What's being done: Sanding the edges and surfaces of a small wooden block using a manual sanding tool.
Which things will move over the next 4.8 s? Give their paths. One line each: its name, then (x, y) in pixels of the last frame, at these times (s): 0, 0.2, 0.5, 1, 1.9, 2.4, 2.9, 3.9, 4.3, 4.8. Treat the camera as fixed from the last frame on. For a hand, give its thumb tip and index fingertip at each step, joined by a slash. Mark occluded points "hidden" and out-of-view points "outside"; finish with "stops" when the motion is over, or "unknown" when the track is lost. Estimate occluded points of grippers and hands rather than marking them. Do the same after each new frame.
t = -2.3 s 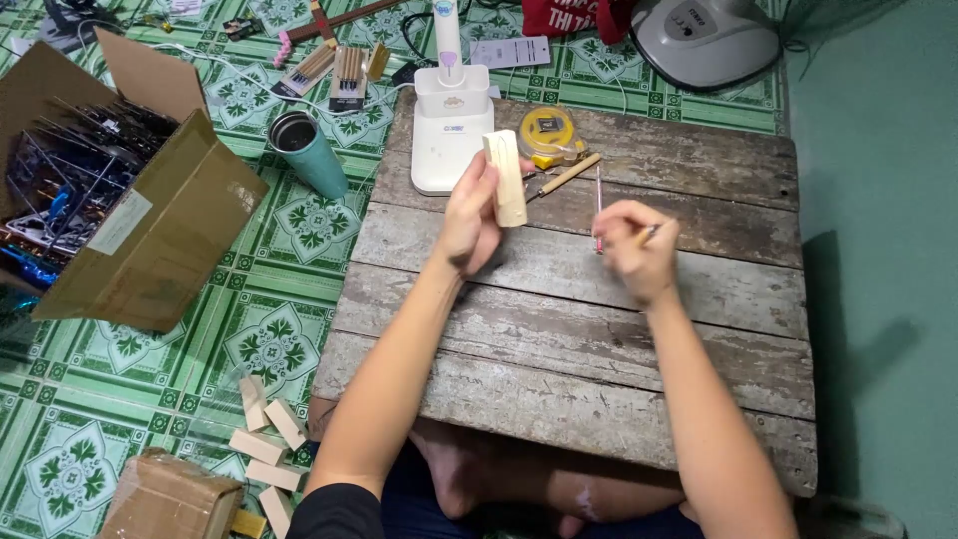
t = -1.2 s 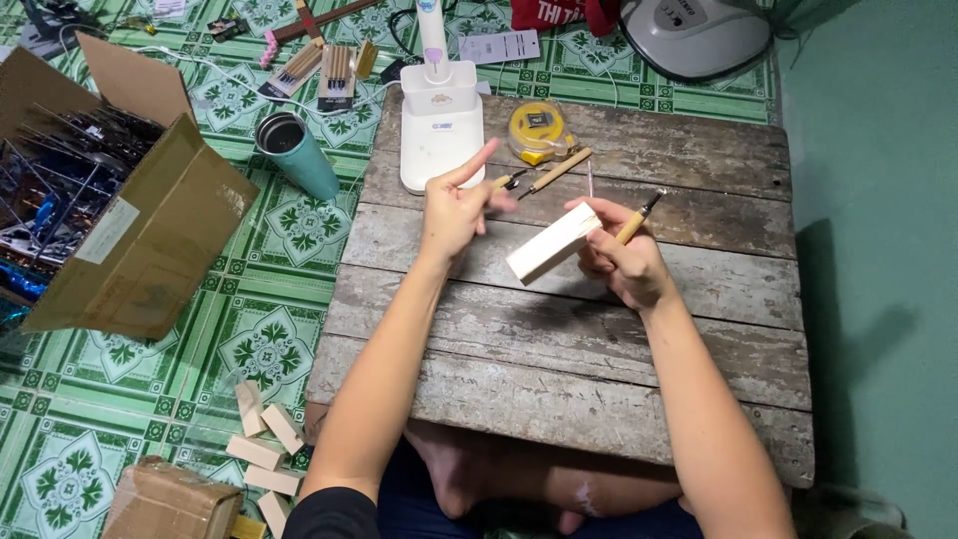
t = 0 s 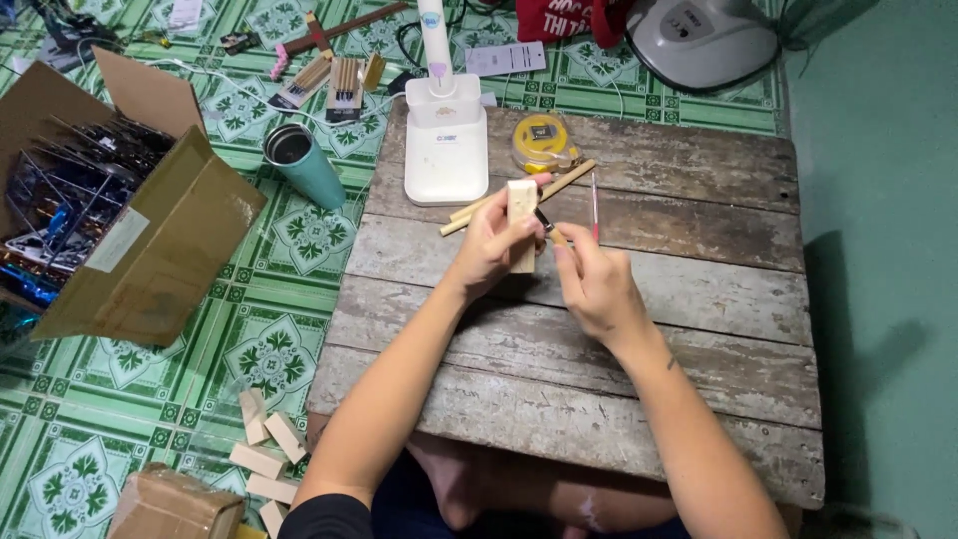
small pale wooden block: (522, 225) (516, 223) (515, 226) (481, 211) (525, 222) (528, 227) stops
wooden-handled carving chisel: (561, 243) (556, 243) (553, 246) (565, 238) (542, 247) (544, 252) stops
left hand: (539, 220)/(543, 178) (531, 219)/(541, 173) (533, 213)/(541, 177) (439, 175)/(491, 161) (559, 228)/(539, 176) (550, 230)/(543, 186) (554, 225)/(551, 196) (554, 220)/(543, 196) (554, 219)/(539, 193) (548, 219)/(539, 189)
right hand: (560, 248)/(552, 232) (556, 250)/(538, 233) (550, 252)/(541, 235) (562, 245)/(551, 235) (534, 257)/(542, 271) (539, 256)/(544, 287) (544, 250)/(545, 284) (547, 242)/(545, 281) stops

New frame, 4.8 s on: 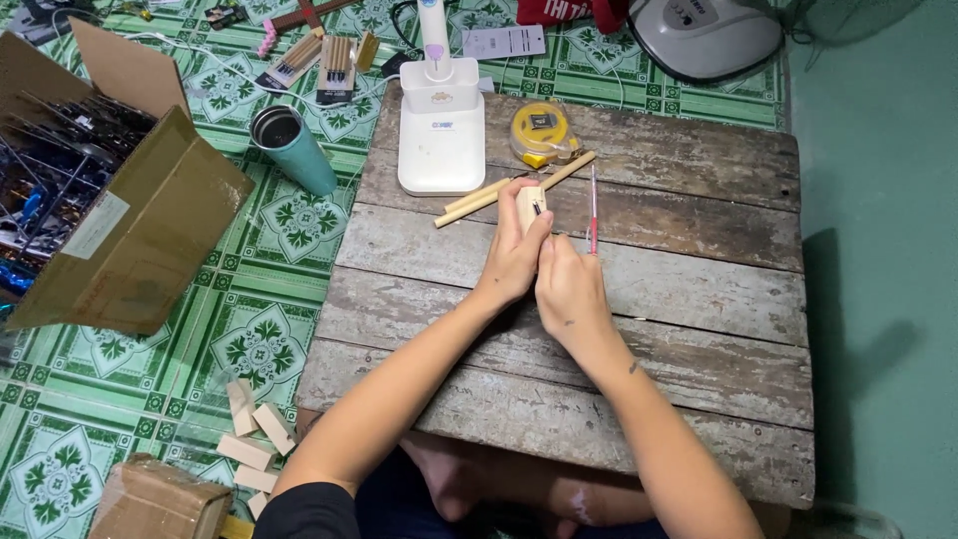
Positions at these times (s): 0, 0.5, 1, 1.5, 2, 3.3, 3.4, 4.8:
small pale wooden block: (531, 225) (531, 226) (533, 225) (534, 233) (536, 223) (550, 238) (543, 232) (529, 222)
wooden-handled carving chisel: (548, 244) (549, 242) (554, 238) (561, 234) (558, 239) (632, 208) (616, 217) (556, 239)
left hand: (547, 212)/(538, 180) (560, 214)/(541, 183) (556, 220)/(537, 182) (549, 213)/(536, 188) (556, 218)/(541, 183) (565, 258)/(572, 203) (551, 244)/(559, 195) (553, 214)/(540, 181)
right hand: (548, 239)/(547, 270) (549, 243)/(537, 277) (552, 243)/(548, 270) (563, 234)/(547, 266) (550, 245)/(553, 270) (613, 204)/(609, 206) (593, 212)/(592, 222) (549, 244)/(544, 247)

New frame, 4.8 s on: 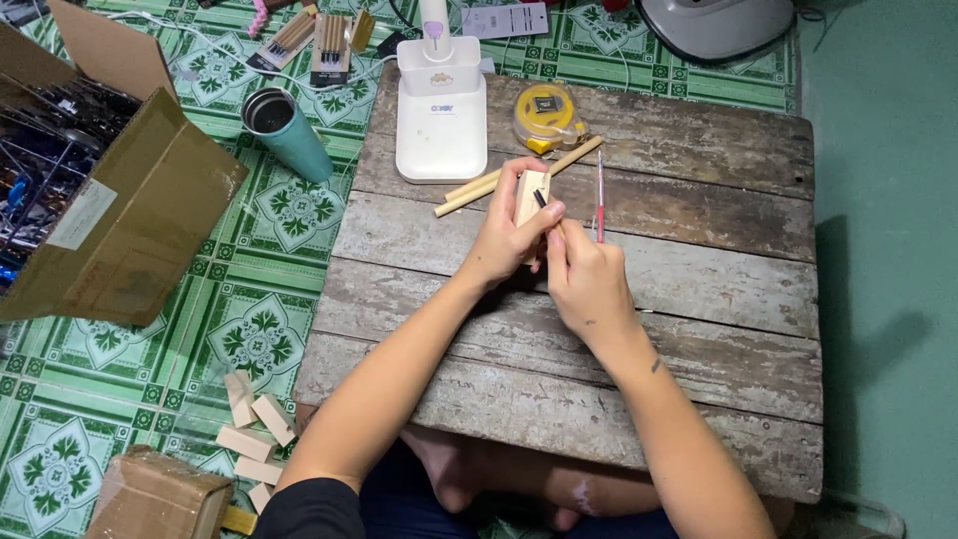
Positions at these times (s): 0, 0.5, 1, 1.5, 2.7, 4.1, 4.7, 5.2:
left hand: (556, 203)/(542, 168) (555, 204)/(553, 180) (559, 204)/(555, 176) (560, 205)/(556, 177) (566, 209)/(558, 176) (563, 212)/(547, 183) (561, 200)/(542, 203) (562, 196)/(545, 214)
right hand: (551, 235)/(546, 238) (550, 232)/(552, 244) (554, 231)/(554, 249) (554, 234)/(555, 254) (557, 237)/(556, 268) (548, 233)/(547, 265) stops

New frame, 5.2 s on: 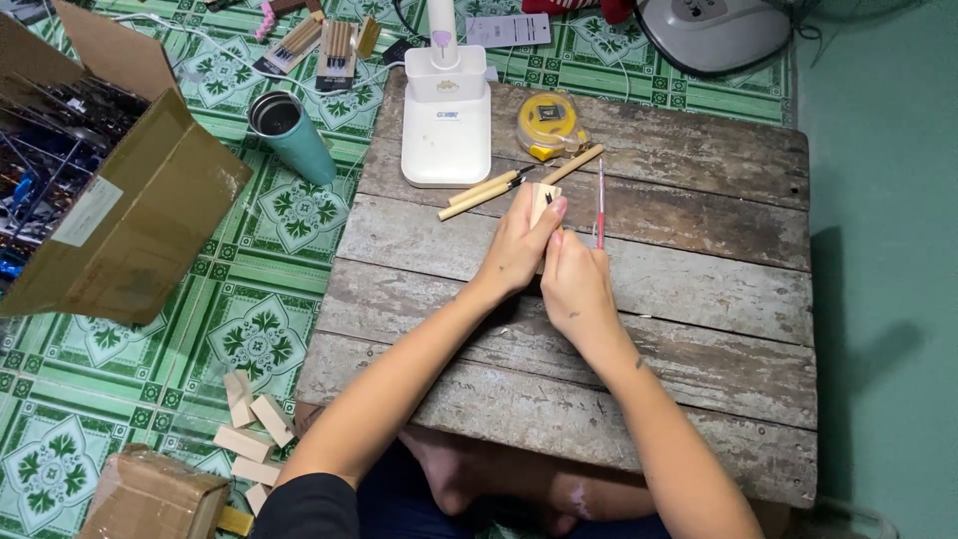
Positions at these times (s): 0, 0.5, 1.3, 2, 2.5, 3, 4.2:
left hand: (568, 200)/(550, 217) (568, 202)/(550, 217) (557, 199)/(545, 205) (566, 203)/(546, 211) (568, 199)/(554, 215) (571, 208)/(545, 208) (561, 201)/(546, 188)

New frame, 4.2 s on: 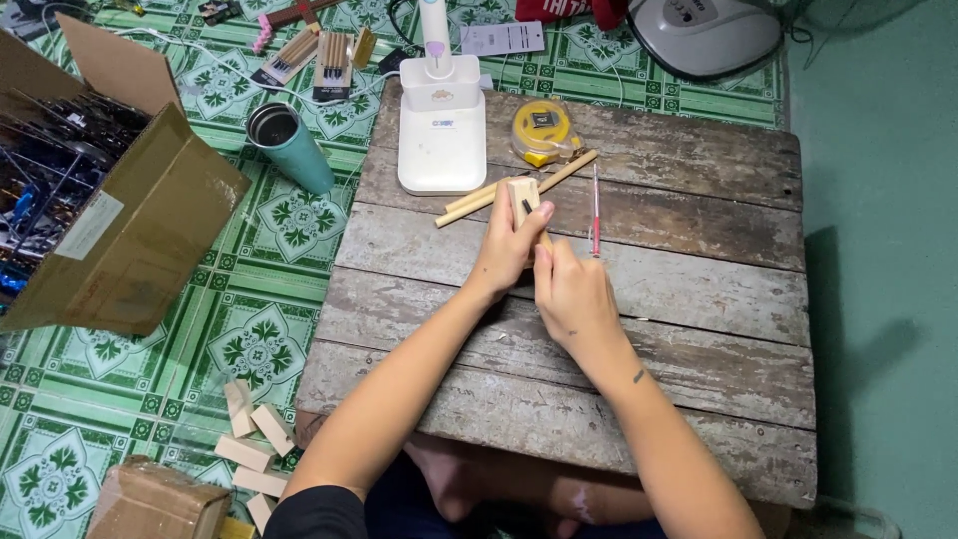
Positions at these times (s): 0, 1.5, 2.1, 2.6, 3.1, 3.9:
wooden-handled carving chisel: (545, 240) (551, 232) (578, 220) (561, 236) (583, 228) (587, 226)
left hand: (554, 206)/(539, 194) (511, 191)/(542, 184) (500, 183)/(540, 195) (492, 174)/(540, 183) (528, 185)/(533, 159) (525, 192)/(523, 158)
right hand: (537, 247)/(552, 274) (543, 242)/(556, 265) (573, 227)/(575, 251) (560, 243)/(551, 241) (530, 245)/(558, 221) (547, 234)/(552, 223)

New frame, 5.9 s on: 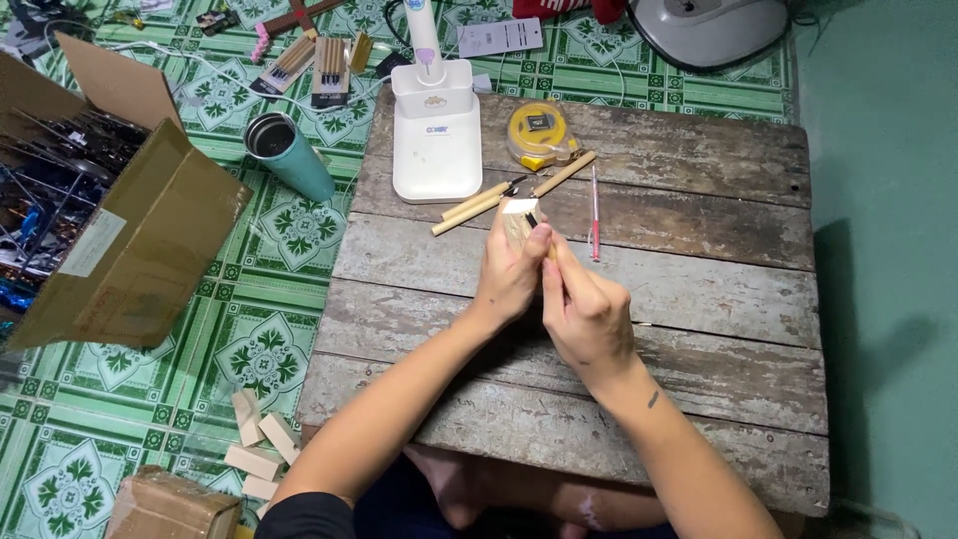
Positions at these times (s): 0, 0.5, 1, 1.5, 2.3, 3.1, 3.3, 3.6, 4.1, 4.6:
small pale wooden block: (519, 232) (505, 221) (512, 224) (520, 233) (507, 220) (504, 219) (506, 219) stops
left hand: (551, 224)/(546, 220) (546, 225)/(522, 198) (546, 221)/(531, 214) (543, 213)/(542, 233) (556, 220)/(529, 199) (549, 218)/(525, 207) (554, 220)/(528, 205) (550, 218)/(528, 208) stops

